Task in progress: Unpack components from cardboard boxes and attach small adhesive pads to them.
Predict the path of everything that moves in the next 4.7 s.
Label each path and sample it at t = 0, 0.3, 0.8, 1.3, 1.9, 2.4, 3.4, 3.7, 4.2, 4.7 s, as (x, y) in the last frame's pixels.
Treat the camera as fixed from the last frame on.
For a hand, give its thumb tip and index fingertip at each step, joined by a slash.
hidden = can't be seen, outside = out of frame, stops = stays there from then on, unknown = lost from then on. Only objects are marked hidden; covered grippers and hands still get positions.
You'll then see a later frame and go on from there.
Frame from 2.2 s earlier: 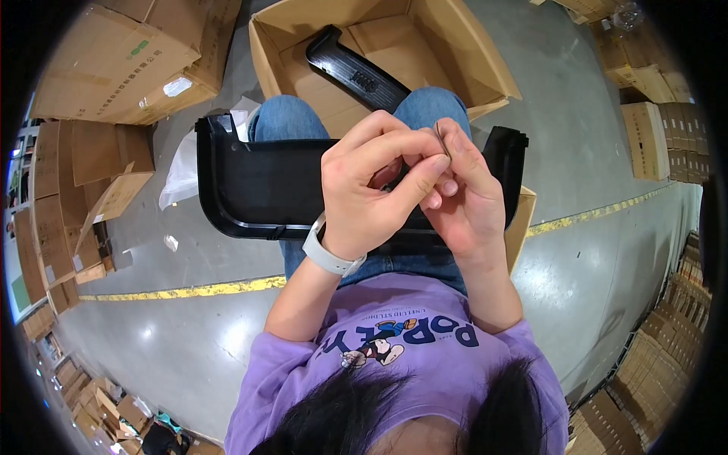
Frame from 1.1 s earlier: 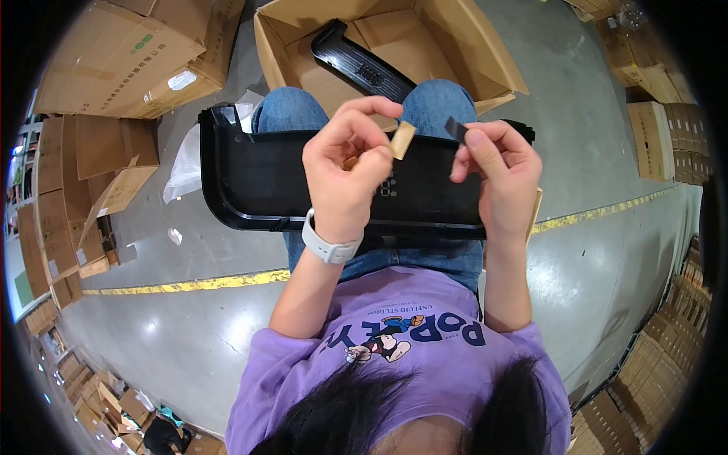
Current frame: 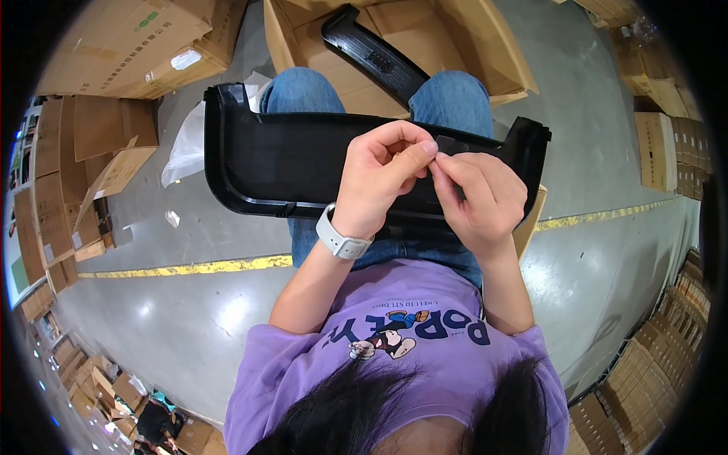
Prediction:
small dark adhesive pad: (448, 146) (426, 162) (417, 179) (409, 180) (408, 183) (413, 168) hidden hidden hidden hidden
left hand: (431, 145)/(430, 149) (418, 157)/(417, 159) (341, 163)/(337, 173) (322, 152)/(328, 161) (339, 160)/(342, 166) (351, 192)/(338, 186) unknown
right hand: (442, 161)/(451, 160) (443, 165)/(456, 156) (428, 173)/(431, 174) (421, 175)/(423, 176) (414, 175)/(423, 177) (419, 191)/(441, 175) (466, 121)/(467, 110) (471, 119)/(474, 112) (460, 109)/(462, 103) (492, 111)/(496, 106)

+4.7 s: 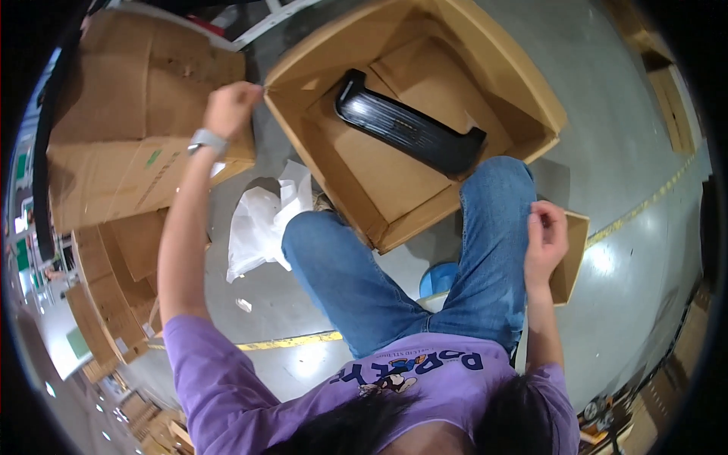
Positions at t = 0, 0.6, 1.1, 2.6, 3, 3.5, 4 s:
black plastic display panel: (407, 129) (404, 135) (458, 95) (454, 267) stops
left hand: (253, 92)/(254, 91) (387, 150)/(386, 148) (410, 134)/(405, 127) (486, 338)/(483, 333) (511, 345)/(511, 338) stops
right hand: (534, 216)/(538, 211) (532, 248)/(537, 243) (526, 234)/(525, 236) (502, 348)/(504, 350) (517, 336)/(519, 337) (512, 338)/(514, 340) (510, 333)/(512, 333)

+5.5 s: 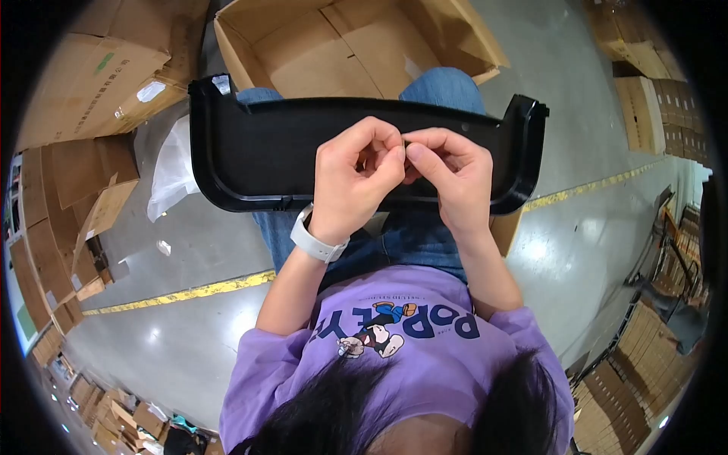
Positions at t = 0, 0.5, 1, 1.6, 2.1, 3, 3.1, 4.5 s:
small dark adhesive pad: (405, 148) (428, 117) (415, 125) (416, 165) (432, 168) (414, 166) stops
tan pad backing paper: (404, 148) (325, 131) (335, 153) (349, 181) (327, 181) (296, 183) (296, 183) hidden
left hand: (399, 152)/(395, 153) (325, 127)/(321, 134) (390, 131)/(391, 142) (394, 169)/(391, 171) (323, 156)/(326, 164) (327, 155)/(323, 160) (327, 155)/(323, 160) (276, 143)/(301, 148)
right hand: (414, 148)/(404, 141) (449, 123)/(440, 123) (415, 157)/(419, 150) (419, 168)/(419, 159) (444, 156)/(444, 156) (421, 157)/(427, 160) (419, 158)/(429, 161) (429, 192)/(450, 184)

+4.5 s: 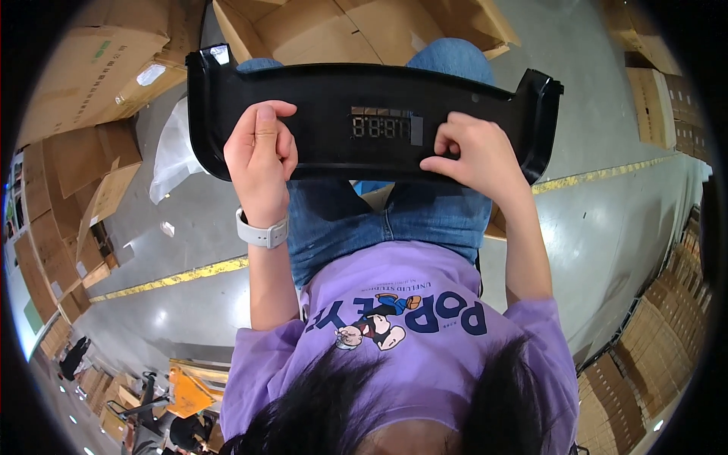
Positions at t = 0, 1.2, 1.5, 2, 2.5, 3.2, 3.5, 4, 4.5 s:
left hand: (265, 106)/(293, 110) (336, 119)/(324, 130) stops
right hand: (434, 161)/(456, 152) (432, 429)/outside outside (516, 416)/outside (399, 431)/outside (368, 279)/(353, 273) (439, 127)/(440, 124) (428, 127)/(430, 128) (433, 136)/(436, 137)

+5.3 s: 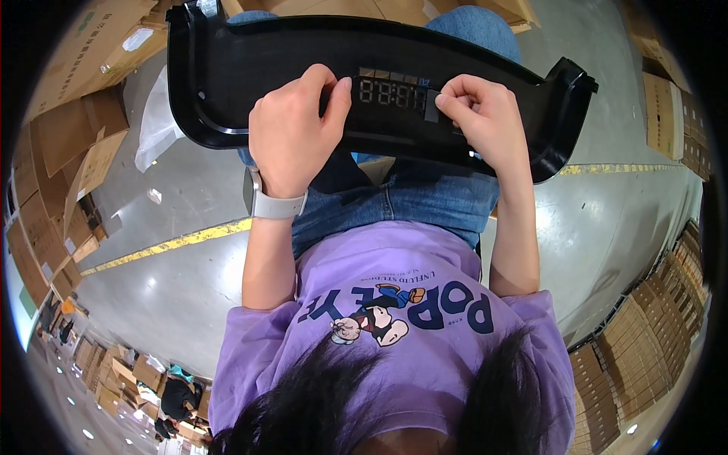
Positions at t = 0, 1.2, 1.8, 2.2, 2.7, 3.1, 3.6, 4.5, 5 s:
black plastic display panel: (382, 92) (369, 89) (306, 53) hidden hidden hidden hidden hidden hidden
small dark adhesive pad: (431, 106) (427, 115) (391, 58) hidden hidden hidden hidden hidden hidden
large open cardboard box: (375, 8) (375, 8) (375, 8) (375, 8) (375, 8) outside outside outside outside
left hand: (348, 81)/(333, 86) (308, 70)/(321, 75) (292, 121)/(248, 107) unknown
right hand: (447, 99)/(448, 104) (438, 119)/(475, 114) (562, 97)/(573, 80) (432, 32)/(430, 16) (404, 13)/(404, 6) (372, 55)/(370, 41) (382, 53)/(383, 55) (368, 98)/(369, 88) (348, 83)/(330, 86)

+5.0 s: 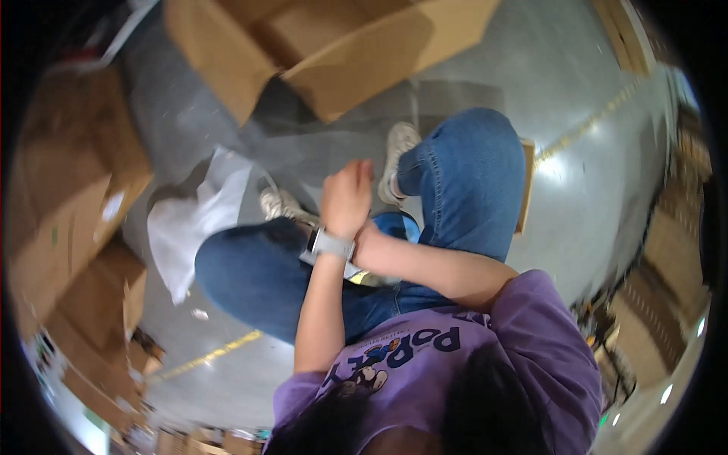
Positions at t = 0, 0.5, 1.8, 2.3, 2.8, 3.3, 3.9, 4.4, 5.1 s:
left hand: (369, 169)/(368, 178) (370, 201)/(375, 212) outside/(452, 6) outside unknown
right hand: (335, 211)/(320, 217) (323, 304)/(316, 293) (586, 220)/(577, 216) (580, 225)/(572, 225) unknown

